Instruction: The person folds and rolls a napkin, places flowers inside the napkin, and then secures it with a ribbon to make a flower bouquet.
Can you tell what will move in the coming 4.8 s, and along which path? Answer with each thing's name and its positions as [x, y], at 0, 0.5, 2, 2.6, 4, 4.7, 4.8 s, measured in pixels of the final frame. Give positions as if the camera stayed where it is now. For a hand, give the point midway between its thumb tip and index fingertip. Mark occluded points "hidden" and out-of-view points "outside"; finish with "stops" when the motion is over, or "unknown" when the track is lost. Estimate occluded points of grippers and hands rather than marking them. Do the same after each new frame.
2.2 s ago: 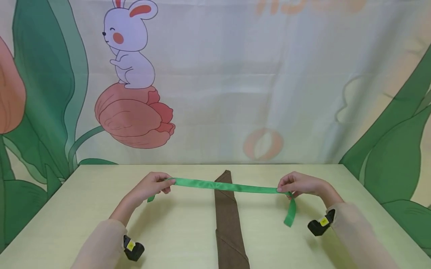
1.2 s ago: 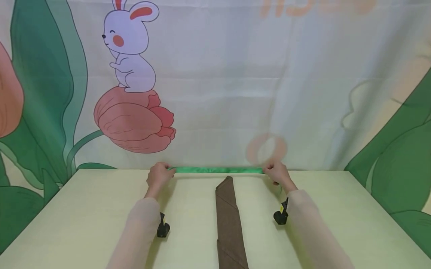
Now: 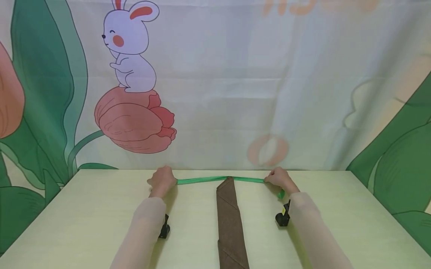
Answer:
green satin ribbon: [222, 179] [222, 182] [215, 223] [215, 238] [213, 237] [244, 237] [245, 236]
left hand: [176, 177] [175, 179] [167, 219] [163, 232] [171, 211] [219, 195] [229, 195]
right hand: [264, 177] [265, 177] [280, 217] [289, 230] [287, 219] stops

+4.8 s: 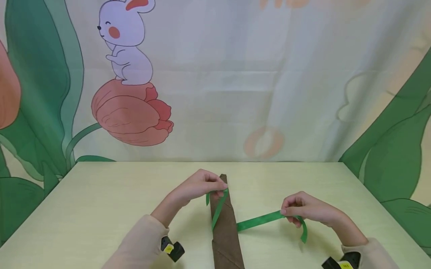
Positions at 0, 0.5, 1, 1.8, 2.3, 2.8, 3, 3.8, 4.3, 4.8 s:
green satin ribbon: [240, 226] [236, 218] [238, 220] [234, 221] [227, 221] stops
left hand: [225, 186] [257, 189] [244, 184] [201, 190] [188, 191] [196, 196] [203, 199] [213, 214] [209, 216] [209, 209]
right hand: [278, 209] [279, 209] [272, 206] [217, 195] [194, 198] [210, 196] [223, 197] [240, 211] [245, 219] [245, 216]

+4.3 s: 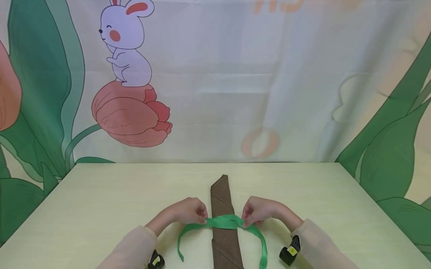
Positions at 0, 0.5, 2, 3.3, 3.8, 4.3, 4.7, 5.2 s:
green satin ribbon: [225, 222] [225, 219] [223, 213] [219, 214] [222, 225] [218, 228] stops
left hand: [207, 215] [207, 208] [211, 202] [209, 207] [210, 210] [209, 214] stops
right hand: [242, 218] [243, 214] [223, 197] [222, 203] [227, 224] [227, 232] [233, 227] [232, 225]

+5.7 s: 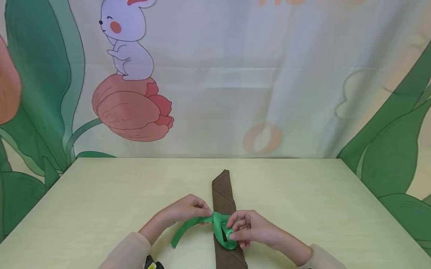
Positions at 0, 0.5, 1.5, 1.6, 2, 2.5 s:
right hand: [228, 224] [229, 223] [232, 218] [232, 215] [232, 207] unknown

